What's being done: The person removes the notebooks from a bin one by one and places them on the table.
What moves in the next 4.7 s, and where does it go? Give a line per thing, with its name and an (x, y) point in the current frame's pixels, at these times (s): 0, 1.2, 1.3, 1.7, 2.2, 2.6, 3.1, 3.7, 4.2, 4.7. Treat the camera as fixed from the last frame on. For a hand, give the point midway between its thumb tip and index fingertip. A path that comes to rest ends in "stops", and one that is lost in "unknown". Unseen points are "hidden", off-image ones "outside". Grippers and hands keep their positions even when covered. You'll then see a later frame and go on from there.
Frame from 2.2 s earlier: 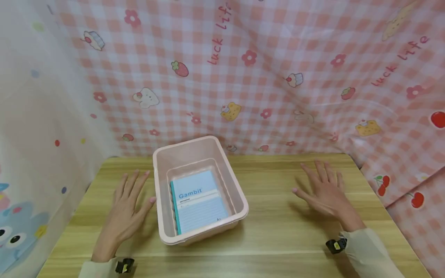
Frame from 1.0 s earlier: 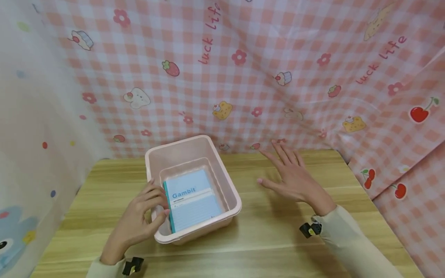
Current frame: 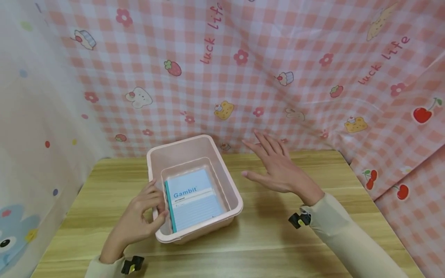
right hand: (242, 156) (210, 156) (205, 156) (187, 157) (171, 159) (170, 165) (172, 174) (169, 185) (168, 182) (169, 180)

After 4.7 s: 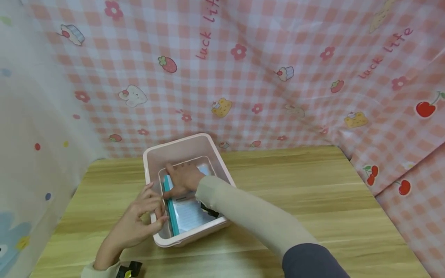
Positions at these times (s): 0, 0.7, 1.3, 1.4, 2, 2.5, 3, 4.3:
light blue Gambit notebook: (191, 198) (192, 198) (189, 188) (188, 187) (185, 180) (182, 171) (195, 151) (259, 153)
right hand: (166, 181) (165, 177) (158, 166) (157, 164) (158, 157) (155, 144) (166, 120) (237, 129)

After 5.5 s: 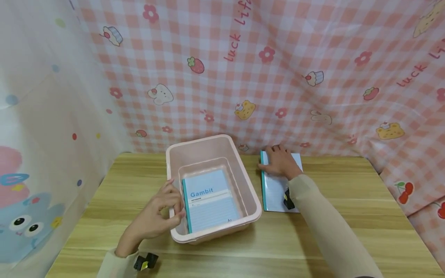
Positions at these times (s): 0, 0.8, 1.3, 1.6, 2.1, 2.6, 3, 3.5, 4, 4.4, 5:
right hand: (258, 156) (257, 158) (252, 156) (250, 152) (245, 143) (232, 140) (220, 143) (203, 152) (192, 160) (188, 169) (187, 176)

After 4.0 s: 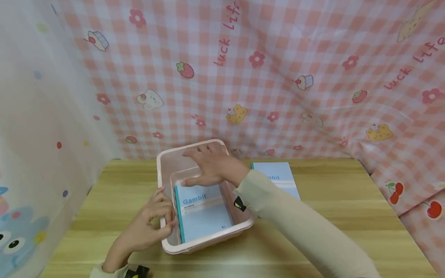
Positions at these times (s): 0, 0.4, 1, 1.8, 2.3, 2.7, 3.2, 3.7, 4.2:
light blue Gambit notebook: (203, 208) (203, 208) (203, 208) (202, 208) (202, 206) (203, 204) (203, 204) (201, 199) (200, 192)
right hand: (183, 166) (179, 175) (179, 182) (179, 191) (178, 187) (181, 188) (177, 184) (172, 177) (169, 170)

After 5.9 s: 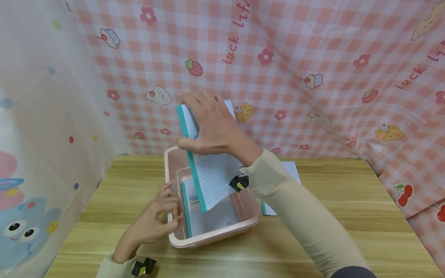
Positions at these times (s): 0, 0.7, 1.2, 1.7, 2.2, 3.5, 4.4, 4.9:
light blue Gambit notebook: (214, 154) (252, 152) (276, 159) (295, 165) (314, 175) (330, 188) stops
right hand: (182, 125) (224, 122) (247, 127) (267, 136) (284, 146) (297, 161) (291, 162) (272, 161)

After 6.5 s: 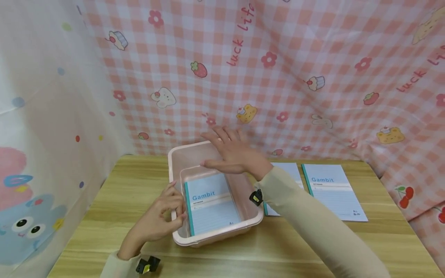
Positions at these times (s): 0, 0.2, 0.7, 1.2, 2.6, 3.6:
right hand: (201, 148) (195, 155) (190, 168) (187, 181) (187, 184) (184, 179)

